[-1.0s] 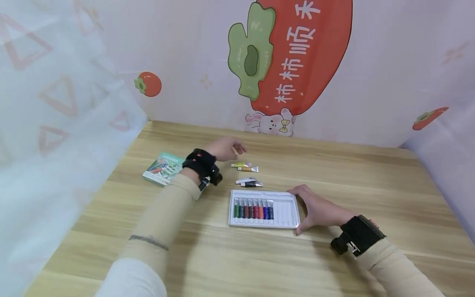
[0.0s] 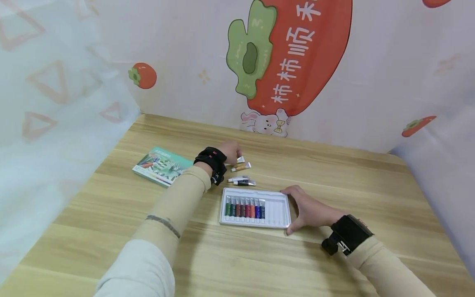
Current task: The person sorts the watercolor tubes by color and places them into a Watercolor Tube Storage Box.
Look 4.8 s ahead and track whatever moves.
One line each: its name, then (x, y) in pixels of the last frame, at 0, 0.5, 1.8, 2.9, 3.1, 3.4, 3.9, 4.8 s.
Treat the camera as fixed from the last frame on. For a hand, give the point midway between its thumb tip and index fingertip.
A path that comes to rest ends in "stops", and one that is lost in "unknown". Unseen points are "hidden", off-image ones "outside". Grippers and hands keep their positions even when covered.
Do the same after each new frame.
yellow paint tube: (238, 160) (234, 149) (268, 196) (268, 213) (267, 215) (268, 217) stops
left hand: (233, 163) (232, 149) (268, 187) (267, 205) (266, 207) (266, 214) stops

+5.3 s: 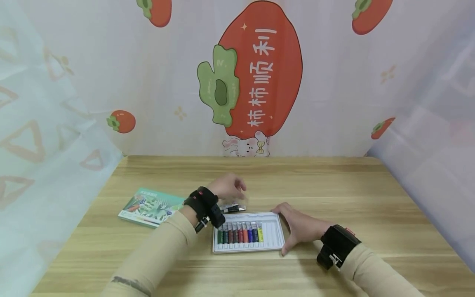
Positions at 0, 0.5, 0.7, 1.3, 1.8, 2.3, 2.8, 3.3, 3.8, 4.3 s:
ochre paint tube: (229, 193) (229, 193) (230, 194) (229, 192) (225, 190) (234, 196) (256, 215) (265, 232) (266, 235) (266, 238)
left hand: (241, 196) (228, 192) (225, 193) (227, 193) (223, 191) (233, 192) (256, 206) (265, 223) (264, 227) (264, 235)

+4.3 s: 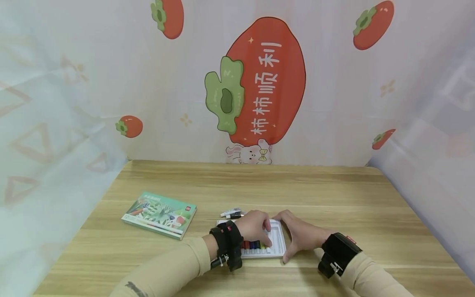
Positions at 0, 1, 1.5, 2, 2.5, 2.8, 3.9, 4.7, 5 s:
white paint tube: (230, 212) (230, 212) (230, 212) (230, 212) (233, 210) (232, 208) (249, 212) (270, 232) (271, 233)
left hand: (266, 240) (266, 244) (250, 218) (226, 209) (230, 212) (229, 212) (250, 210) (271, 234) (272, 234)

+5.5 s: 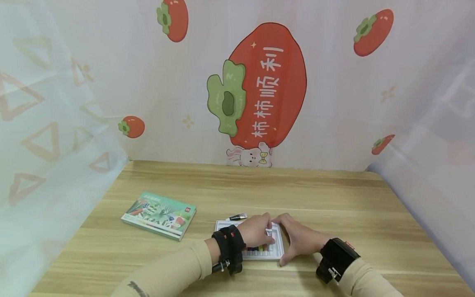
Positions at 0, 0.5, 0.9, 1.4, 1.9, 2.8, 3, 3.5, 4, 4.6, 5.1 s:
black paint tube: (236, 217) (236, 217) (236, 217) hidden hidden (238, 218) (238, 219) (237, 219) (241, 206) (247, 201) (264, 221)
left hand: (270, 238) (268, 246) (267, 248) (264, 242) (256, 221) (237, 219) (236, 221) (237, 221) (239, 207) (247, 204) (265, 220)

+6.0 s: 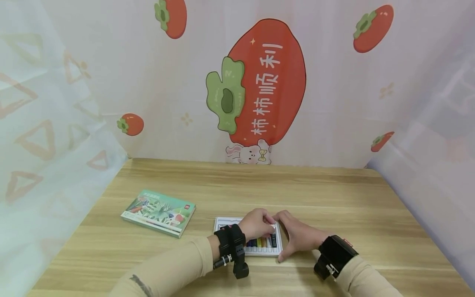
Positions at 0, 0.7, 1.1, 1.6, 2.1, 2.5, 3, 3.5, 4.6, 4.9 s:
left hand: (272, 231) (272, 242) (272, 245) (271, 243) (222, 240) (218, 244) (218, 242) (230, 236) (240, 235) (231, 247)
right hand: (270, 242) (271, 242) (271, 242) (271, 241) (268, 231) (270, 236) (268, 236) (260, 237) (253, 235) (250, 213)

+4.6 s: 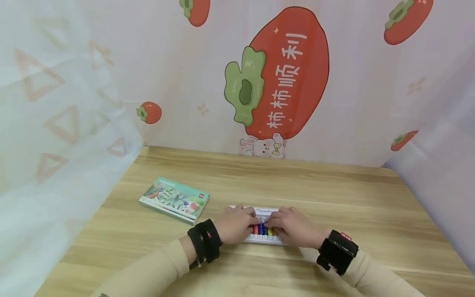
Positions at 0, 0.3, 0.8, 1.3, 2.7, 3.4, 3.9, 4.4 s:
yellow paint tube: (270, 231) (270, 231) (245, 253) (263, 228) (274, 221) (299, 255) (297, 255) (292, 242)
ochre paint tube: (275, 232) (275, 231) (247, 258) (263, 233) (273, 226) (300, 261) (300, 260) (295, 247)
white paint tube: (280, 231) (280, 232) (249, 265) (263, 238) (273, 231) (301, 267) (301, 266) (298, 252)
black paint tube: hidden (285, 231) (251, 270) (263, 242) (273, 236) (302, 273) (303, 272) (300, 257)
white plastic paint tray: (260, 225) (259, 226) (245, 243) (265, 219) (276, 214) (295, 246) (293, 246) (288, 236)
green illustrated paint box sleeve: (174, 200) (174, 200) (174, 200) (174, 200) hidden (250, 193) (255, 192) (254, 192)
left hand: (253, 228) (244, 239) (220, 233) (249, 211) unknown
right hand: (266, 229) (264, 207) (264, 250) (275, 218) (285, 213) (304, 238) (301, 237) (294, 225)

